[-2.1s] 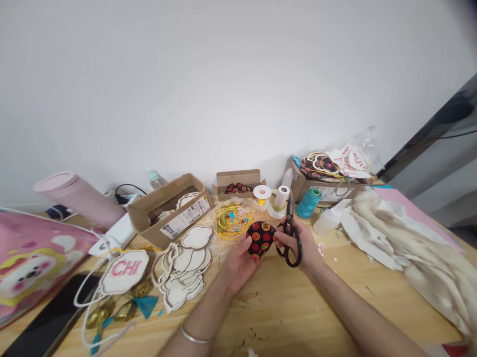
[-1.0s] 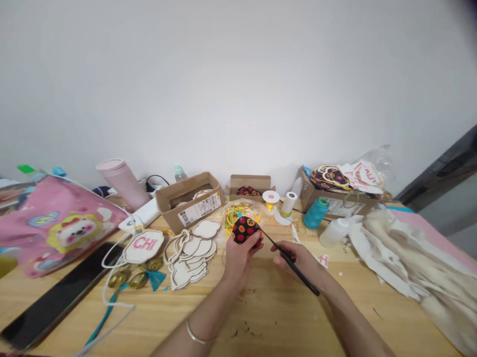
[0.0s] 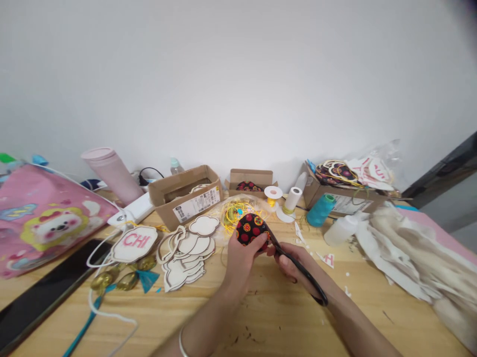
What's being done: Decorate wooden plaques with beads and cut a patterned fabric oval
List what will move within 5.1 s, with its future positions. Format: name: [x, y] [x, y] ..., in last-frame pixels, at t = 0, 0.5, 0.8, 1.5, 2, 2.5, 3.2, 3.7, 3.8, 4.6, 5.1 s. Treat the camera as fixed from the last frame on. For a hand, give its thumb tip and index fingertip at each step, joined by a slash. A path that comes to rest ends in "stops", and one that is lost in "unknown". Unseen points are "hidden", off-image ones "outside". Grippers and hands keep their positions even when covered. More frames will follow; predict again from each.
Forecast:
black patterned fabric oval: [252, 230] [253, 230] [253, 230] [255, 229] [256, 230] [258, 231] [256, 228] [259, 237] stops
large black scissors: [289, 259] [291, 260] [292, 260] [295, 261] [296, 262] [298, 266] [296, 260] [288, 257] [288, 257] [283, 259] [281, 262]
left hand: [268, 231]/[258, 227] [268, 235]/[257, 226] [270, 235]/[257, 225] [271, 237]/[258, 227] [273, 239]/[262, 229] [272, 242]/[263, 233] [269, 235]/[261, 227] [273, 237]/[268, 233] [273, 238]/[268, 233] [271, 233]/[267, 235] [270, 233]/[266, 237]
right hand: [280, 256]/[269, 257] [279, 257]/[270, 260] [279, 258]/[270, 260] [280, 262]/[273, 262] [281, 264]/[272, 260] [278, 272]/[275, 264] [284, 263]/[273, 259] [282, 251]/[279, 261] [282, 251]/[279, 262] [277, 255]/[271, 260] [275, 251]/[267, 260]

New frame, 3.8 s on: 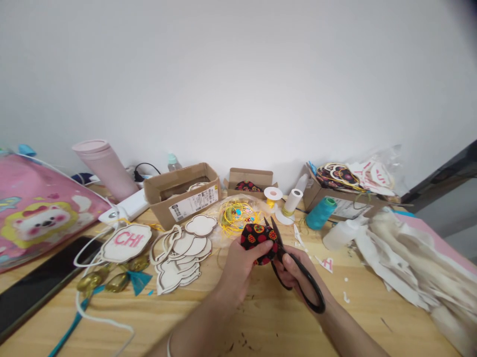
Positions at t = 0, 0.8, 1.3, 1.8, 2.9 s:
black patterned fabric oval: [259, 241] [256, 242] [257, 243] [257, 243] [277, 238]
large black scissors: [288, 262] [284, 263] [281, 267] [282, 266] [310, 244]
left hand: [274, 241]/[268, 236] [271, 236]/[267, 238] [270, 235]/[266, 240] [271, 236]/[267, 238] [289, 249]/[286, 242]
right hand: [282, 255]/[278, 266] [277, 260]/[270, 264] [275, 255]/[266, 264] [275, 254]/[272, 268] [292, 234]/[297, 230]

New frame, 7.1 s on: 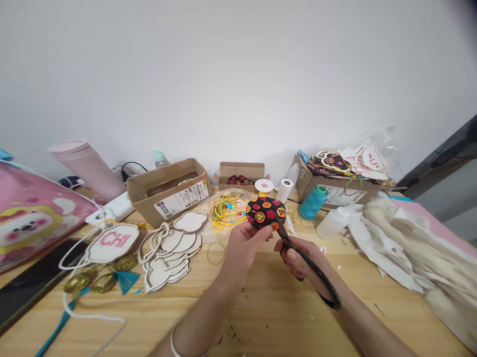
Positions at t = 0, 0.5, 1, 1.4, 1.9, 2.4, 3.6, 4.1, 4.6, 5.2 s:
right hand: [287, 249]/[277, 252] [286, 251]/[276, 253] [285, 249]/[274, 254] [286, 250]/[276, 255] [286, 252]/[278, 257] [279, 256]/[280, 258] [278, 257]/[280, 257] [284, 255]/[277, 252] [286, 247]/[275, 249] [284, 246]/[275, 249]

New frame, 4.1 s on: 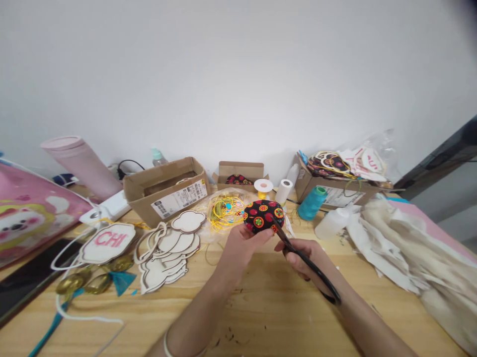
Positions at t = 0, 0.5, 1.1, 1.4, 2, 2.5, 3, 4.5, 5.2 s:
black patterned fabric oval: [264, 216] [260, 221] [260, 221] [260, 221] [264, 209] [264, 213] [267, 217] [269, 227] [269, 228]
left hand: [274, 228]/[276, 225] [276, 230]/[274, 223] [277, 232]/[274, 225] [276, 231]/[275, 223] [268, 221]/[269, 218] [269, 221]/[270, 216] [270, 226]/[271, 223] [274, 232]/[279, 229] [275, 236]/[280, 231]
right hand: [284, 256]/[276, 253] [286, 249]/[274, 250] [284, 247]/[274, 250] [283, 247]/[277, 253] [278, 248]/[275, 259] [290, 249]/[276, 256] [292, 258]/[279, 260] [291, 259]/[276, 262] [289, 261]/[279, 265]

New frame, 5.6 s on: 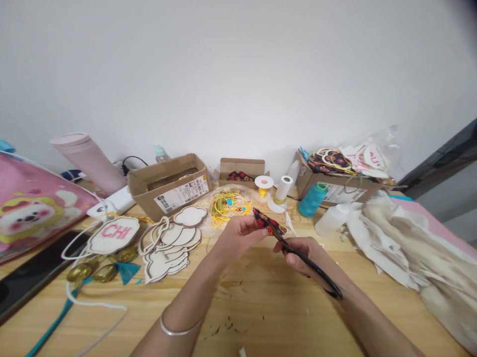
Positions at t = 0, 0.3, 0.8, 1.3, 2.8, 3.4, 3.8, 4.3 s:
black patterned fabric oval: [268, 222] [268, 223] [269, 224] [270, 223] [264, 209] stops
large black scissors: [297, 254] [297, 254] [299, 255] [298, 255] [293, 249] [291, 248] [291, 248] [287, 248]
left hand: [274, 231]/[278, 227] [274, 232]/[279, 227] [274, 230]/[279, 227] [272, 227]/[276, 227] [272, 223]/[271, 222] [273, 222]/[271, 231] stops
right hand: [285, 255]/[279, 259] [284, 256]/[279, 261] [281, 260]/[278, 258] [277, 262]/[276, 255] [283, 250]/[273, 247] [289, 250]/[273, 249] [291, 250]/[274, 250] [286, 246]/[271, 248]

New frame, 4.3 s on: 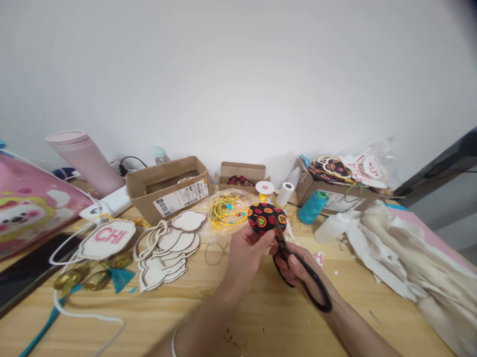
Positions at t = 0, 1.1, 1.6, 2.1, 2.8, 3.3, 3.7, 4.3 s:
black patterned fabric oval: [267, 218] [268, 218] [267, 219] [271, 218] [272, 223] [259, 213] [254, 211] [259, 220]
left hand: [279, 230]/[276, 233] [278, 229]/[278, 234] [278, 231]/[278, 238] [276, 229]/[279, 227] [275, 232]/[273, 229] [260, 217]/[261, 220] [256, 217]/[258, 221] [260, 227]/[260, 228]
right hand: [290, 256]/[273, 257] [286, 249]/[277, 261] [283, 252]/[273, 257] [283, 253]/[273, 257] [291, 258]/[276, 260] [293, 268]/[277, 270] [296, 241]/[280, 264] [287, 250]/[281, 271]

